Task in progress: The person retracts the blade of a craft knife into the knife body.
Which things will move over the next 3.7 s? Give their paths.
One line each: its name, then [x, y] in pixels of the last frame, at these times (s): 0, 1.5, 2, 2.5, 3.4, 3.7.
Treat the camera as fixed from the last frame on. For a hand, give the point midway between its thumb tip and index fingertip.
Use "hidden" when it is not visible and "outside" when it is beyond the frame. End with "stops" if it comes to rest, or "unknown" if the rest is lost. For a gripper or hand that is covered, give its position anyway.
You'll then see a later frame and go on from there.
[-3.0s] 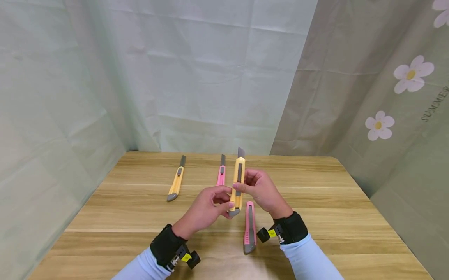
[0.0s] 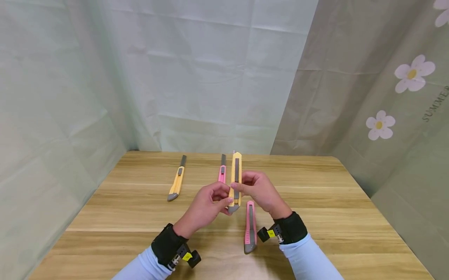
yellow craft knife: [236, 182] [235, 184] [236, 199] [236, 217] [238, 227] hidden
left hand: [226, 198] [225, 199] [227, 214] [227, 234] [229, 241] unknown
right hand: [224, 185] [222, 190] [227, 193] [230, 197] [233, 205] unknown

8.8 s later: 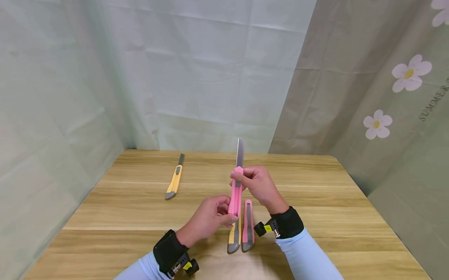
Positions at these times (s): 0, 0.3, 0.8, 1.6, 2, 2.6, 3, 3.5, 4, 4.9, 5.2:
left hand: [230, 215] [230, 214] [229, 213] [229, 211] [229, 211] [228, 211] [228, 211] [228, 210] [228, 207] stops

